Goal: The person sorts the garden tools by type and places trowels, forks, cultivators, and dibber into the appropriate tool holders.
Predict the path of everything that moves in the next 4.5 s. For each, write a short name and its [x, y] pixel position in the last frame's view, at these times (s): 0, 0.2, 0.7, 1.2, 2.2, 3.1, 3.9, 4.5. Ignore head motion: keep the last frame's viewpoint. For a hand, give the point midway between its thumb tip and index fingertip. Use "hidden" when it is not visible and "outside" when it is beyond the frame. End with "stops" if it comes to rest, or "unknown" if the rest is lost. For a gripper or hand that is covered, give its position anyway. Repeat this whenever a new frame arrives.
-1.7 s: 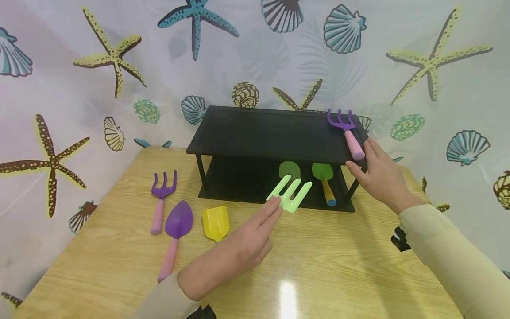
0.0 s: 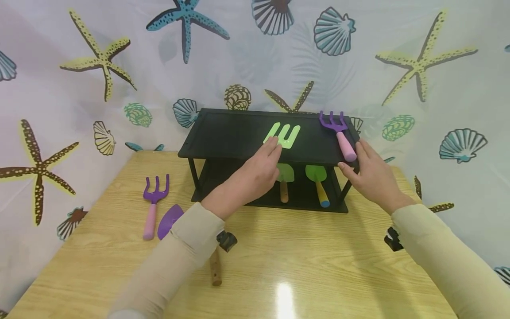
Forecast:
light green garden fork with wooden handle: [281, 143] [280, 137] [285, 134] stops
left hand: [279, 158] [279, 152] [282, 151] [293, 149] [293, 138] [256, 151] [239, 184] [225, 213]

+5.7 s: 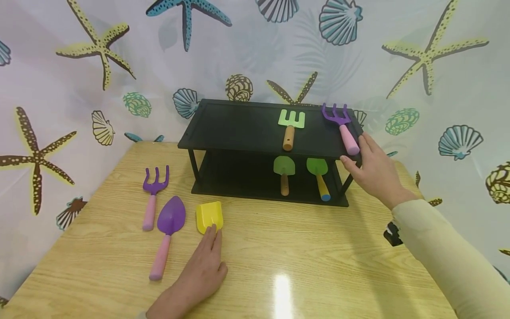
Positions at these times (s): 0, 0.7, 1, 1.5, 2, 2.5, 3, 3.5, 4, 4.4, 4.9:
yellow shovel with wooden handle: [210, 222] [213, 222] [215, 221] [225, 207] [231, 191] [236, 178] [243, 170] [250, 169] [252, 167] [251, 164] [251, 169]
left hand: [225, 242] [216, 240] [215, 237] [224, 224] [229, 211] [237, 195] [248, 186] [256, 185] [258, 180] [264, 177] [258, 176]

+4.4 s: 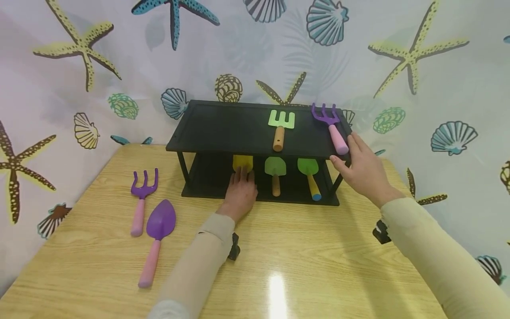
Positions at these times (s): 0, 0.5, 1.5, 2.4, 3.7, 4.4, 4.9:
purple trowel with pink handle: [159, 230] [159, 230] [159, 230] [159, 230] [158, 225] [160, 225] [169, 220]
left hand: [256, 178] [250, 176] [225, 197] [195, 216] [174, 239] [167, 242] [174, 238]

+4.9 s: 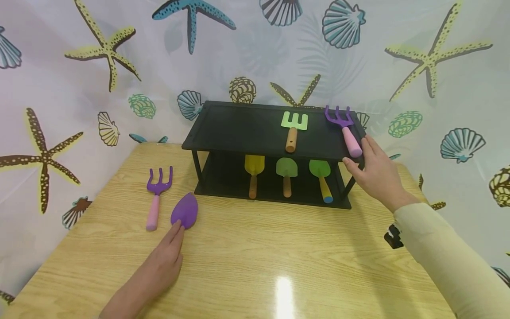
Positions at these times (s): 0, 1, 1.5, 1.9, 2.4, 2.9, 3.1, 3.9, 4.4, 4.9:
purple trowel with pink handle: [183, 216] [207, 197] [215, 182] [221, 172] [226, 169] [227, 166] [227, 165] [226, 170] stops
left hand: [186, 234] [208, 214] [218, 197] [224, 185] [231, 180] [232, 179] [235, 177] [224, 185] [196, 192] [174, 197]

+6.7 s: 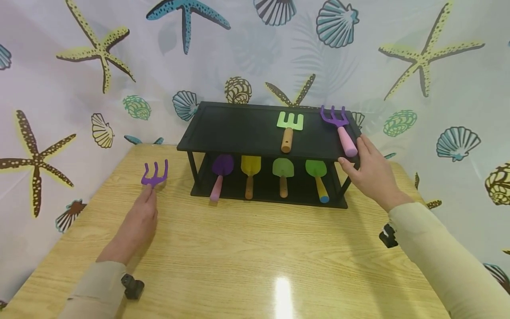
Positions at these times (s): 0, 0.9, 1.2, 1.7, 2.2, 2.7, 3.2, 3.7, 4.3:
purple cultivator with pink handle: [152, 183] [152, 147] [158, 134] [181, 120] [206, 119] [229, 118] [229, 121] stops
left hand: [160, 196] [160, 161] [164, 151] [186, 138] unknown

